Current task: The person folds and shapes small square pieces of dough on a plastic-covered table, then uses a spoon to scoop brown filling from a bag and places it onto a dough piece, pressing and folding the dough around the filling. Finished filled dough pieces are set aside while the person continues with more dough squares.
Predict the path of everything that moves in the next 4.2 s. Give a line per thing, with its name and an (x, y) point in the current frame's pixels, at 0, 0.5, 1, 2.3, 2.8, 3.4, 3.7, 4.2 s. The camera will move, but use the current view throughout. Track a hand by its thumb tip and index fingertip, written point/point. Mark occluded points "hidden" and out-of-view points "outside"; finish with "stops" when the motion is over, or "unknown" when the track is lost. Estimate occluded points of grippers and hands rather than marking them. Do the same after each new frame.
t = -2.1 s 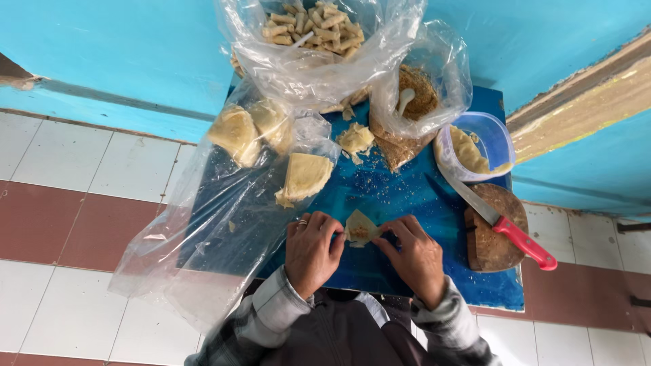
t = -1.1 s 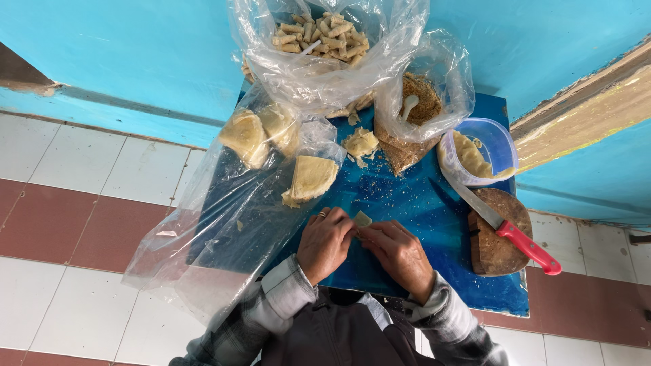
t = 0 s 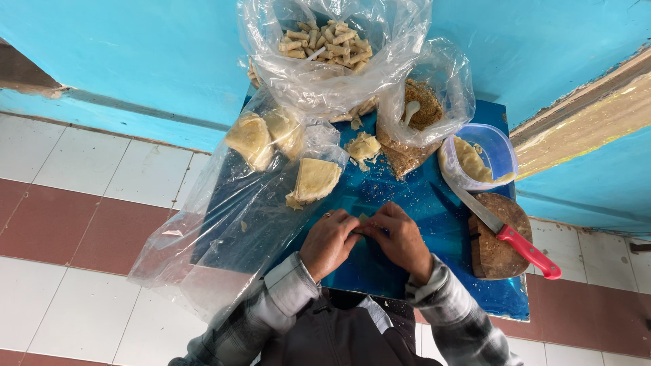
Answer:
small filled dough wrapper roll: (362, 224) (362, 222) hidden (347, 174) (350, 193) (355, 201) (343, 198) hidden
left hand: (357, 238)/(355, 229) (360, 221)/(356, 218) (351, 220)/(354, 220) (345, 197)/(347, 176) (352, 202)/(351, 192) (352, 209)/(351, 195) (352, 210)/(351, 194) (292, 179)/(287, 170)
right hand: (365, 229)/(366, 222) (366, 234)/(367, 226) (366, 229)/(368, 222) (356, 175)/(355, 164) (359, 196)/(361, 188) (362, 214)/(375, 198) (353, 209)/(351, 197) (325, 135)/(316, 132)

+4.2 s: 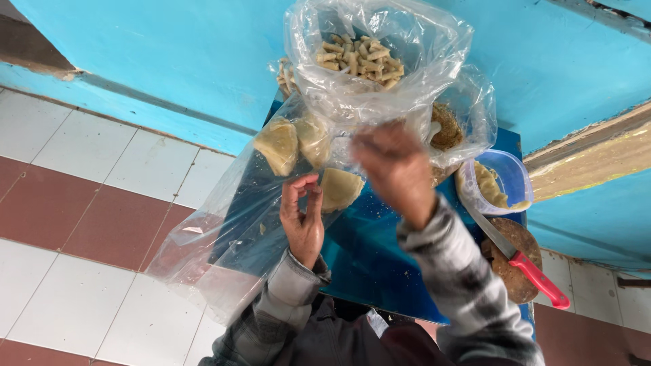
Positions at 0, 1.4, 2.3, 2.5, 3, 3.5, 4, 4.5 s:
left hand: (318, 188)/(314, 178) (369, 250)/(376, 241) (364, 259)/(373, 248) (363, 261)/(370, 248) (359, 253)/(363, 251) (358, 252)/(371, 245) (368, 246)/(363, 247) (367, 243)/(363, 245)
right hand: (358, 148)/(351, 145) (385, 269)/(390, 256) (392, 253)/(392, 246) (389, 247)/(389, 243) (380, 258)/(387, 244) (380, 255)/(384, 247) (389, 242)/(392, 238) (398, 233)/(401, 230)

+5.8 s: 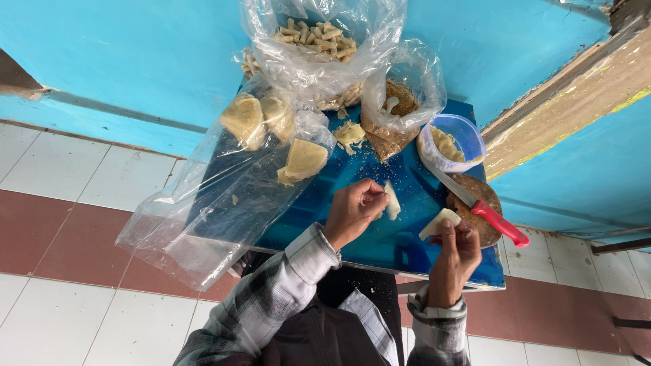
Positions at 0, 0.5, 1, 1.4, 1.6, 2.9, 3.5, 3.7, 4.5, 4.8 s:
thin stack of dough wrappers: (391, 200) (358, 207) stops
single pale dough wrapper: (439, 223) (393, 220) (360, 216) stops
left hand: (386, 199)/(382, 201) (341, 221)/(337, 223) (337, 221)/(331, 216) (335, 222)/(332, 215) (345, 229)/(345, 219) (350, 243)/(349, 229) stops
right hand: (448, 222)/(447, 224) (402, 219)/(406, 218) (361, 226)/(363, 223) (352, 232)/(353, 223) (349, 240)/(351, 228) (439, 165)/(447, 151) (390, 206)/(362, 192) (380, 217)/(352, 204) (412, 183)/(387, 170) (392, 112)/(404, 107)

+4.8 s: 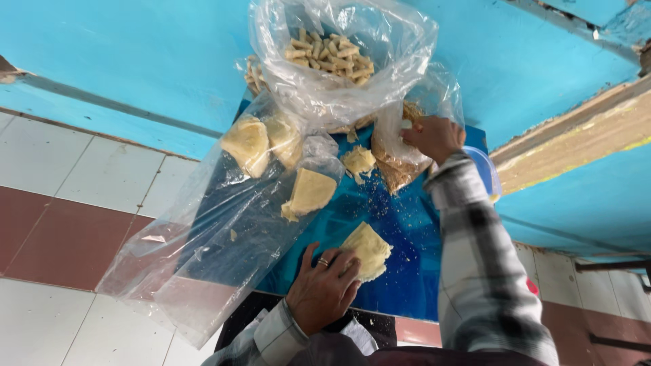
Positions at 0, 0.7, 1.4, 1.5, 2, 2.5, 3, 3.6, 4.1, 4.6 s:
small plastic spoon: (406, 125) (412, 105) (422, 126) (424, 125) (428, 134) (373, 259) (368, 261) (370, 263) (375, 266) (422, 200)
left hand: (357, 285)/(357, 265) (356, 284)/(356, 263) (357, 283)/(357, 265) (356, 283)/(357, 264) (354, 282)/(357, 266) (352, 272)/(355, 251) (355, 273)/(357, 247) (347, 278)/(345, 265) (356, 274)/(353, 267) (359, 276)/(364, 269)
right hand: (404, 137)/(417, 132) (420, 113)/(420, 107) (432, 122)/(429, 118) (437, 122)/(437, 119) (440, 136)/(439, 131) (387, 259)/(383, 249) (389, 270)/(378, 258) (395, 275)/(380, 260) (401, 280)/(388, 264) (446, 207)/(444, 202)

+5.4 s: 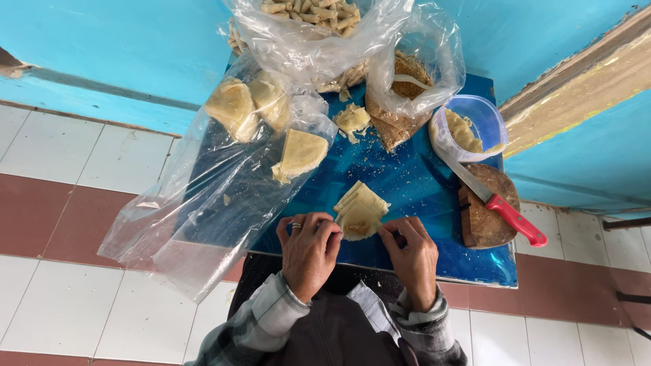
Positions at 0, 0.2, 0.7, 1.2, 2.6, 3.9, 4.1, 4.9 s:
single pale dough wrapper: (359, 220) (360, 220) (362, 219) (360, 221) (360, 222) (357, 214) (355, 213) (359, 204)
left hand: (339, 236)/(335, 233) (345, 235)/(342, 231) (347, 234)/(349, 220) (347, 235)/(337, 222) (349, 233)/(350, 230) (349, 214)/(347, 213) (352, 215)/(347, 213) (347, 216)/(352, 208)
right hand: (381, 231)/(386, 227) (376, 230)/(384, 224) (381, 226)/(389, 215) (375, 227)/(382, 219) (363, 245)/(365, 224) (363, 220)/(363, 213) (360, 226)/(360, 216) (363, 214)/(363, 207)

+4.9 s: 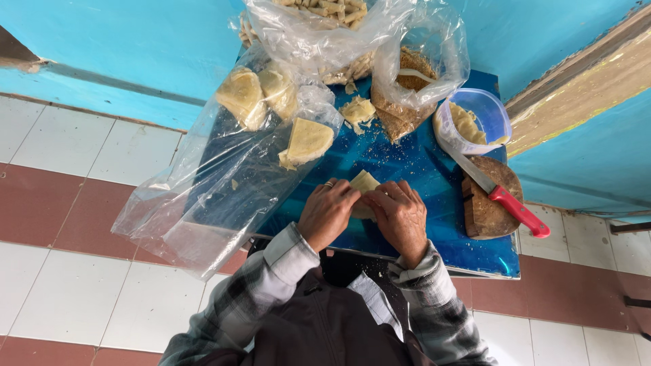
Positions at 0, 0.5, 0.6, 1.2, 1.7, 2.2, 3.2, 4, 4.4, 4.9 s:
single pale dough wrapper: (363, 193) (364, 182) (363, 181) (365, 183) (379, 21) hidden hidden hidden hidden hidden
small plastic spoon: (413, 74) (413, 74) (413, 74) (413, 74) (413, 74) (413, 74) (414, 73) (424, 74) (398, 182) (374, 208)
left hand: (351, 205)/(356, 197) (352, 197)/(356, 192) (354, 192)/(355, 189) (356, 180)/(350, 184) (357, 26)/(360, 26) (363, 210)/(369, 187) (355, 206)/(355, 191) (352, 203)/(351, 189) (348, 202)/(349, 186) (350, 208)/(351, 192)
right hand: (367, 202)/(367, 196) (371, 196)/(368, 184) (370, 197)/(368, 186) (362, 198)/(369, 170) (372, 198)/(373, 190) (378, 199)/(376, 192) (421, 81)/(431, 79) (444, 76)/(439, 82) (423, 188)/(420, 185) (400, 221)/(398, 210)

